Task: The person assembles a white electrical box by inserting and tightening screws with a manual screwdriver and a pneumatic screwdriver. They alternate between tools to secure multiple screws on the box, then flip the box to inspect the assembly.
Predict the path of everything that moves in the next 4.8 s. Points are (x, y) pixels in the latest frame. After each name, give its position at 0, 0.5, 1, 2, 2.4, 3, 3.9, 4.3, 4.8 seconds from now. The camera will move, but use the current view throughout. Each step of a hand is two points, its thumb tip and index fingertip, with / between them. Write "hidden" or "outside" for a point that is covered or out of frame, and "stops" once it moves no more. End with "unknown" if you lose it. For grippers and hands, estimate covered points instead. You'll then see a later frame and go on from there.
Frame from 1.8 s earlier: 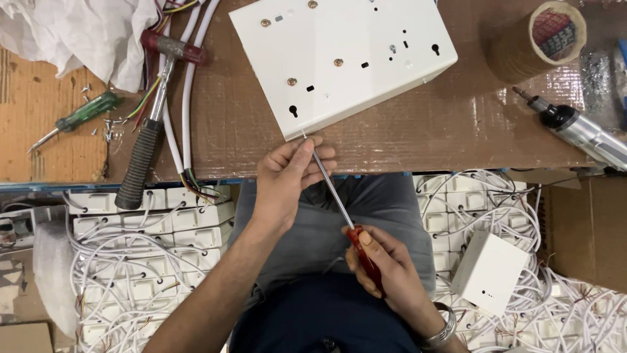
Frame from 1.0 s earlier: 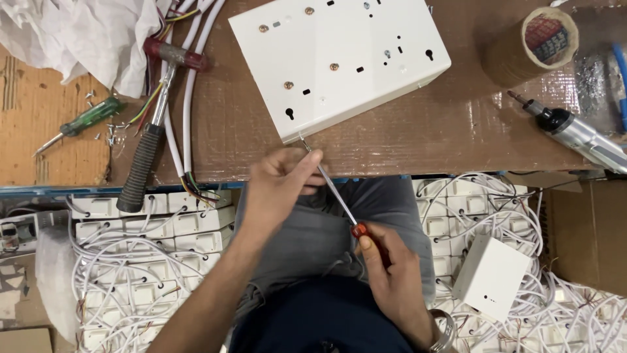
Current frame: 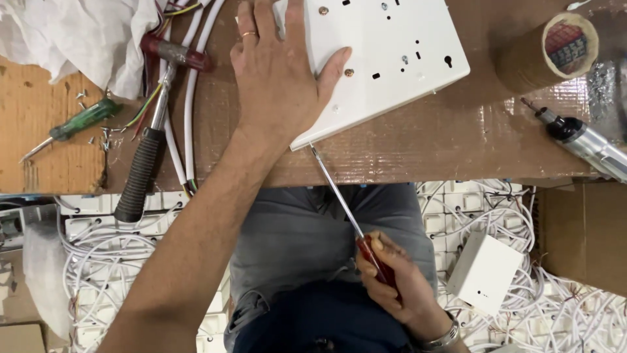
red-handled screwdriver: (358, 230) (358, 233) (368, 227) (362, 226) (363, 222) (351, 229) (351, 224) (348, 224) (370, 211)
left hand: (350, 47)/outside (346, 47)/outside (347, 44)/outside (340, 42)/outside (339, 42)/outside (333, 40)/outside (332, 37)/outside stops
right hand: (380, 241)/(371, 245) (379, 233)/(360, 254) (391, 227)/(369, 249) (363, 243)/(369, 233) (364, 244)/(374, 226) (360, 242)/(354, 238) (351, 250)/(357, 230) (352, 238)/(350, 231) (376, 236)/(376, 226)

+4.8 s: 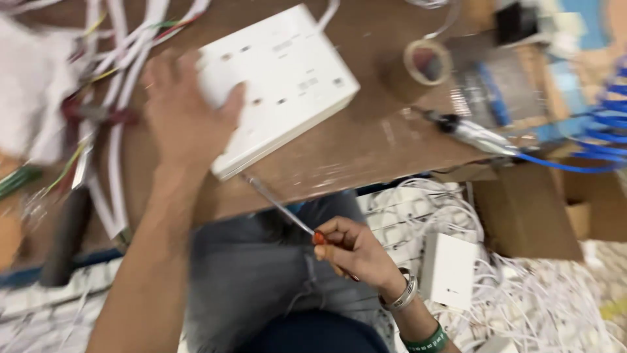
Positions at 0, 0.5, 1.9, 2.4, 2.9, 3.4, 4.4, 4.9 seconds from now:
red-handled screwdriver: (308, 230) (407, 113) (360, 102) stops
silver pneumatic screwdriver with blue coiled hose: (472, 134) (472, 134) (292, 241) (290, 241) (286, 240) (287, 242) (294, 241) (294, 241)
left hand: (241, 89)/(196, 57) (247, 90)/(207, 56) (225, 67)/(168, 50) (225, 67)/(172, 53) (223, 69)/(176, 66) (224, 68)/(179, 66) (225, 70)/(169, 54) (223, 71)/(172, 62)
right hand: (318, 253)/(317, 243) (419, 150)/(446, 120) (302, 237)/(266, 250) (298, 235)/(264, 246) (286, 244)/(267, 254) (296, 235)/(262, 247) (299, 223)/(266, 253) (300, 224)/(267, 253)

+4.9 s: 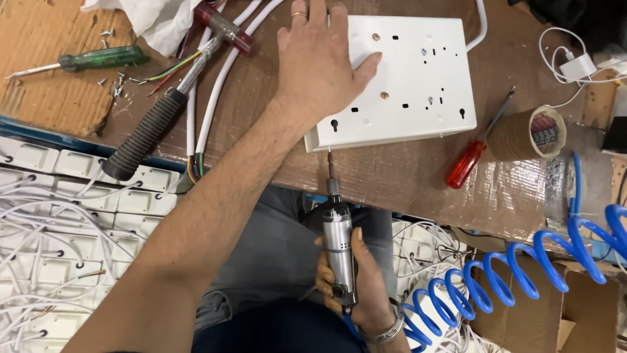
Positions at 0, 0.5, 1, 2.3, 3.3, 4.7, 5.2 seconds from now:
left hand: (375, 53)/(334, 21) (375, 55)/(333, 5) (373, 57)/outside (372, 55)/outside (371, 55)/(338, 1) (370, 53)/outside (369, 54)/(336, 5)
right hand: (364, 229)/(317, 239) (364, 228)/(321, 238) (362, 232)/(324, 238) (367, 231)/(323, 234) (364, 232)/(323, 232) stops

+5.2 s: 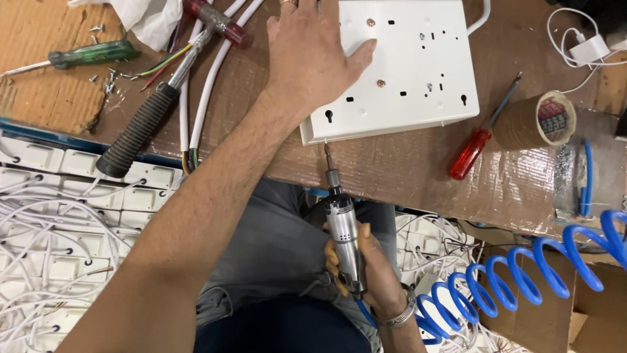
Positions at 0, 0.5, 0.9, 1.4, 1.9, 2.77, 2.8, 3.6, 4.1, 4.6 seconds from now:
silver pneumatic screwdriver with blue coiled hose: (342, 227) (341, 227) (343, 226) (341, 227) (337, 227) (347, 223) (351, 221) (515, 223) (534, 205) (523, 204)
left hand: (368, 43)/outside (368, 43)/outside (367, 40)/outside (367, 41)/outside (367, 42)/outside (375, 43)/(338, 5) (376, 43)/(340, 5) (377, 47)/(343, 10) (376, 47)/(345, 10) (378, 53)/(353, 21)
right hand: (368, 222)/(328, 222) (371, 220)/(326, 222) (372, 218)/(325, 221) (361, 219)/(324, 223) (365, 213)/(319, 226) (364, 230)/(338, 223) (362, 234)/(341, 222) (491, 238)/(525, 241) (503, 209)/(553, 211) (490, 165)/(497, 153)

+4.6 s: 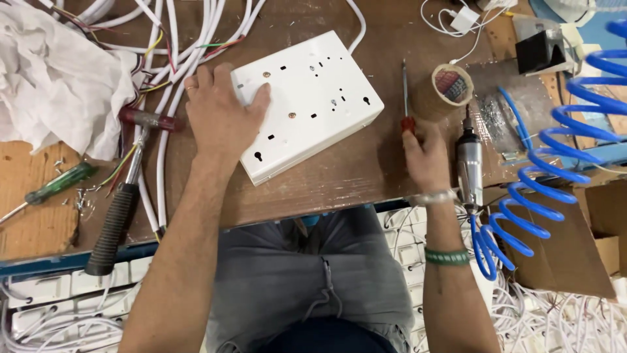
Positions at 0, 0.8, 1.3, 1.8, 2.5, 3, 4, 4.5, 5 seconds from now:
red-handled screwdriver: (407, 118) (314, 251) (310, 252) (312, 252) (314, 247) (312, 250) (314, 252) (315, 245) (321, 241)
left hand: (266, 90)/(232, 76) (250, 87)/(215, 73) (251, 87)/(215, 74) (252, 89)/(214, 59) (251, 88)/(209, 58) (251, 88)/(212, 66) (255, 88)/(210, 56) (252, 86)/(207, 57) (254, 83)/(216, 68)
right hand: (408, 135)/(413, 122) (316, 279)/(318, 249) (309, 278)/(311, 251) (310, 275)/(314, 247) (315, 260)/(320, 252) (317, 260)/(315, 261) (323, 260)/(318, 263) (316, 260)/(319, 251) (318, 255)/(327, 241)

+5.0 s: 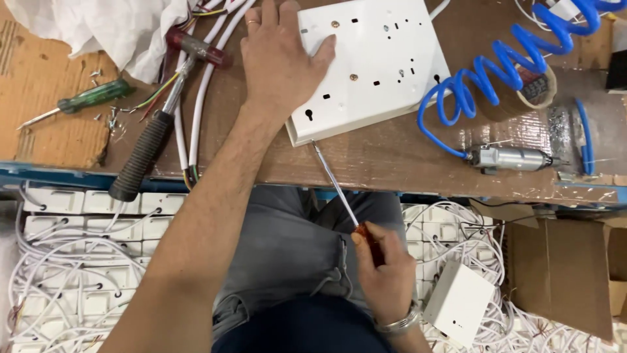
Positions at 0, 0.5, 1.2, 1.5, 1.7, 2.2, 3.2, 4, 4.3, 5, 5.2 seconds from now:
red-handled screwdriver: (356, 224) (352, 224) (349, 224) (350, 225) (355, 225) (355, 222) (349, 224) (352, 226) (352, 226) (487, 179) (491, 173)
left hand: (331, 38)/(296, 11) (328, 41)/(296, 17) (330, 40)/outside (332, 38)/(293, 1) (331, 41)/(297, 17) (326, 43)/(291, 17) (328, 43)/(295, 16) (331, 47)/(291, 3) (335, 47)/(299, 17) (359, 44)/(323, 12) (399, 52)/(366, 0)
right hand: (354, 237)/(367, 226) (352, 242)/(360, 232) (349, 241)/(355, 233) (362, 238)/(355, 235) (355, 242)/(367, 230) (354, 240)/(367, 224) (353, 243)/(356, 231) (357, 241)/(358, 233) (363, 236)/(354, 228) (491, 194)/(493, 188) (496, 186)/(496, 179)

